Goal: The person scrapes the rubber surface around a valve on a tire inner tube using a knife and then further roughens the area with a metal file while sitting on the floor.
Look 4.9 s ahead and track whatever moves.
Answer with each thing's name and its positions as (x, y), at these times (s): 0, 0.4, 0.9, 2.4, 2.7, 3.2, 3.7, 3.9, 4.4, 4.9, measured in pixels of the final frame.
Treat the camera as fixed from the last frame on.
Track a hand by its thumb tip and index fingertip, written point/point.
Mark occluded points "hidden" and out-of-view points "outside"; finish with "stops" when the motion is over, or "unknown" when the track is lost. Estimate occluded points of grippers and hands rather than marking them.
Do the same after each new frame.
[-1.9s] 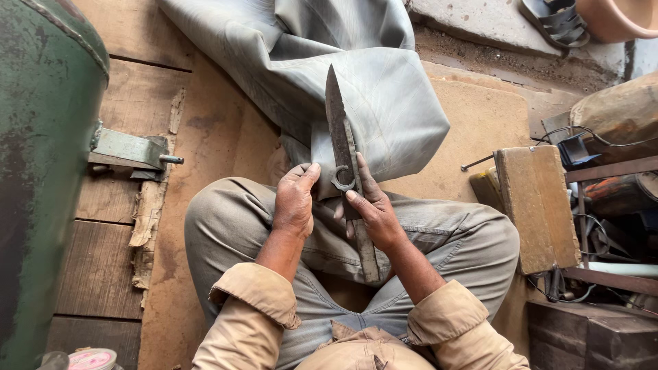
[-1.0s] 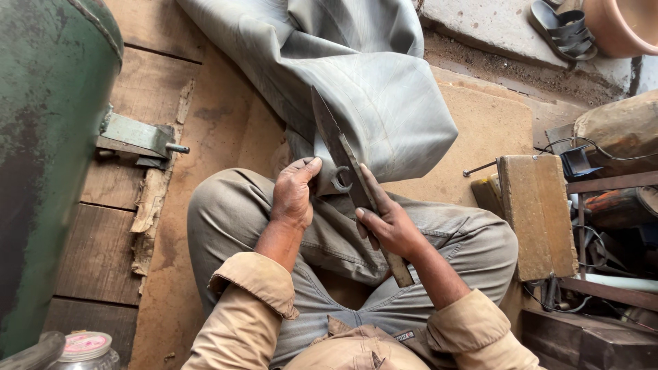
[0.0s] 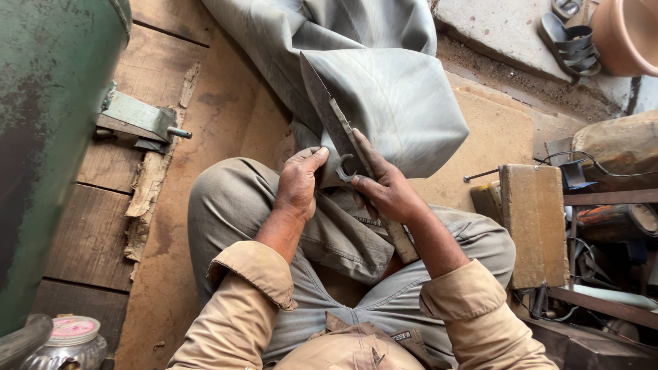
long metal knife: (352, 154) (359, 164) (372, 202) (363, 178) (376, 205) (359, 168) (357, 166) (368, 189) (370, 188) (352, 158)
right hand: (354, 181)/(358, 130) (361, 194)/(364, 143) (374, 233)/(378, 183) (368, 211)/(373, 164) (380, 237)/(384, 188) (358, 193)/(363, 140) (359, 196)/(364, 145) (367, 215)/(374, 165) (370, 216)/(376, 165) (352, 186)/(355, 135)

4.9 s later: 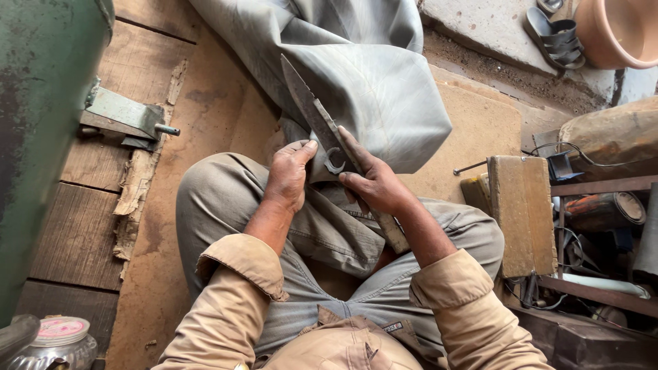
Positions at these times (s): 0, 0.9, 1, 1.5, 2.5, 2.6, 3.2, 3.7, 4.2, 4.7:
long metal knife: (342, 152) (344, 181) (345, 182) (342, 187) (366, 199) (366, 200) (371, 173) (364, 171) (355, 196) (353, 196)
grey rubber inner tube: (335, 72) (332, 73) (332, 73) (326, 64) (326, 62) (326, 64) (328, 64) (323, 60) stops
left hand: (313, 142)/(322, 144) (311, 147)/(319, 151) (311, 147)/(319, 152) (324, 155)/(334, 161) (344, 150)/(355, 158) (345, 151)/(356, 160) (347, 154)/(362, 163) (340, 151)/(352, 160) (332, 151)/(346, 157) (363, 182)/(349, 167)
right hand: (343, 180)/(345, 129) (343, 210)/(354, 164) (340, 208)/(352, 164) (340, 207)/(353, 170) (356, 217)/(353, 222) (358, 220)/(354, 225) (364, 183)/(359, 187) (357, 186)/(352, 189) (348, 214)/(345, 220) (348, 211)/(343, 217)

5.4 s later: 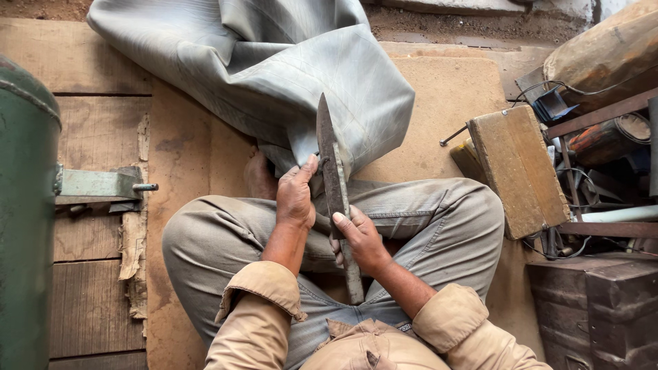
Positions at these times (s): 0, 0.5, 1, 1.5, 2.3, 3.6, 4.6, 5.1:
long metal knife: (337, 196) (348, 181) (338, 176) (336, 188) (337, 192) (325, 165) (328, 170) (378, 166)
grey rubber inner tube: (272, 72) (273, 74) (272, 76) (271, 77) (273, 77) (273, 87) (275, 87) (264, 56)
left hand: (310, 157)/(319, 159) (308, 157)/(317, 158) (310, 156)/(321, 157) (311, 157)/(321, 157) (303, 148)/(319, 151) (287, 167)/(310, 158) (281, 147)/(297, 142) (291, 97)/(311, 103)
right hand: (336, 217)/(333, 221) (346, 202)/(342, 207) (335, 194)/(334, 201) (332, 211)/(332, 215) (335, 211)/(333, 216) (332, 187)/(331, 195) (334, 196)/(336, 202) (358, 163)/(356, 166)

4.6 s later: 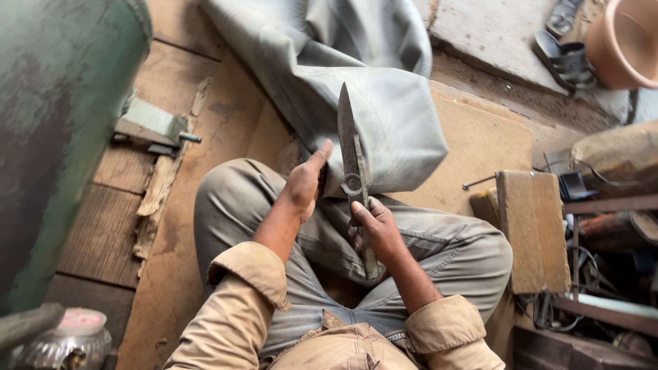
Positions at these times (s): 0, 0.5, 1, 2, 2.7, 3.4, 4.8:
long metal knife: (356, 178) (403, 189) (456, 112) (407, 170) (400, 172) (393, 199) (398, 161)
grey rubber inner tube: (335, 88) (332, 60) (341, 46) (335, 48) (333, 51) (328, 51) (326, 54)
left hand: (324, 142)/(335, 144) (344, 102)/(357, 114) (366, 110)/(385, 116) (383, 140)/(393, 146) (384, 148)/(392, 152) (378, 130)/(397, 143) (375, 158)/(377, 162)
right hand: (354, 204)/(353, 210) (386, 180)/(382, 183) (434, 89)/(436, 91) (402, 179)/(393, 182) (388, 184)/(385, 185) (381, 210)/(378, 212) (388, 169)/(381, 171)

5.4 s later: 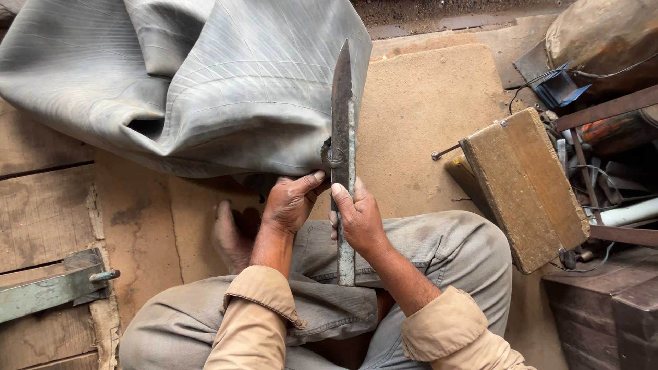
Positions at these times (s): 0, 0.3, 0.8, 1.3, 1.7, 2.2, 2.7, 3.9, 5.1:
long metal knife: (343, 162) (346, 165) (354, 206) (357, 190) (354, 151) (355, 174) (356, 194) (328, 142) (352, 194)
left hand: (319, 173)/(322, 163) (323, 169)/(326, 157) (328, 162)/(335, 154) (332, 157)/(340, 153) (334, 157)/(342, 152) (334, 154)/(341, 146) (334, 153)/(343, 147) (326, 156)/(331, 158) (333, 157)/(338, 154)
right hand: (335, 185)/(334, 191) (336, 192)/(336, 195) (346, 231)/(345, 233) (349, 205)/(351, 212) (347, 158)/(346, 166) (348, 190)/(350, 197) (349, 209)/(349, 216) (331, 185)/(337, 179) (348, 214)/(344, 227)

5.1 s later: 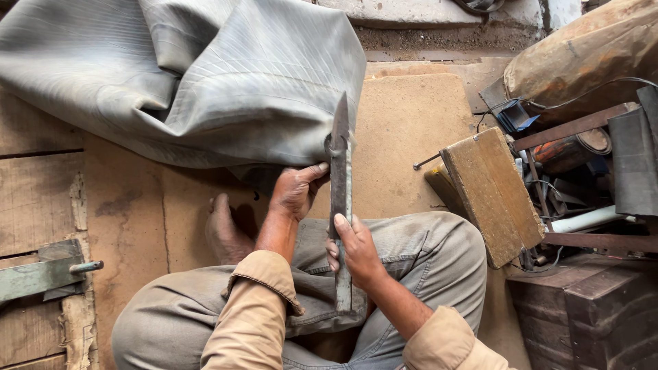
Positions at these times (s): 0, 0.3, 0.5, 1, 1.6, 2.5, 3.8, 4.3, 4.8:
long metal knife: (341, 197) (341, 179) (341, 162) (343, 167) (340, 197) (342, 159) (334, 167) (327, 165) (338, 143)
left hand: (324, 163)/(329, 161) (323, 162)/(329, 162) (325, 160)/(331, 164) (329, 162)/(334, 164) (328, 161)/(333, 160) (325, 162)/(325, 174) (324, 159)/(327, 171) (263, 167)/(277, 179) (317, 160)/(328, 162)
right hand: (338, 216)/(332, 229) (338, 190)/(333, 204) (338, 167)/(331, 181) (349, 183)/(325, 195) (327, 224)/(335, 253) (321, 179)/(328, 204) (312, 171)/(315, 197) (311, 161)/(308, 185) (317, 166)/(316, 198)

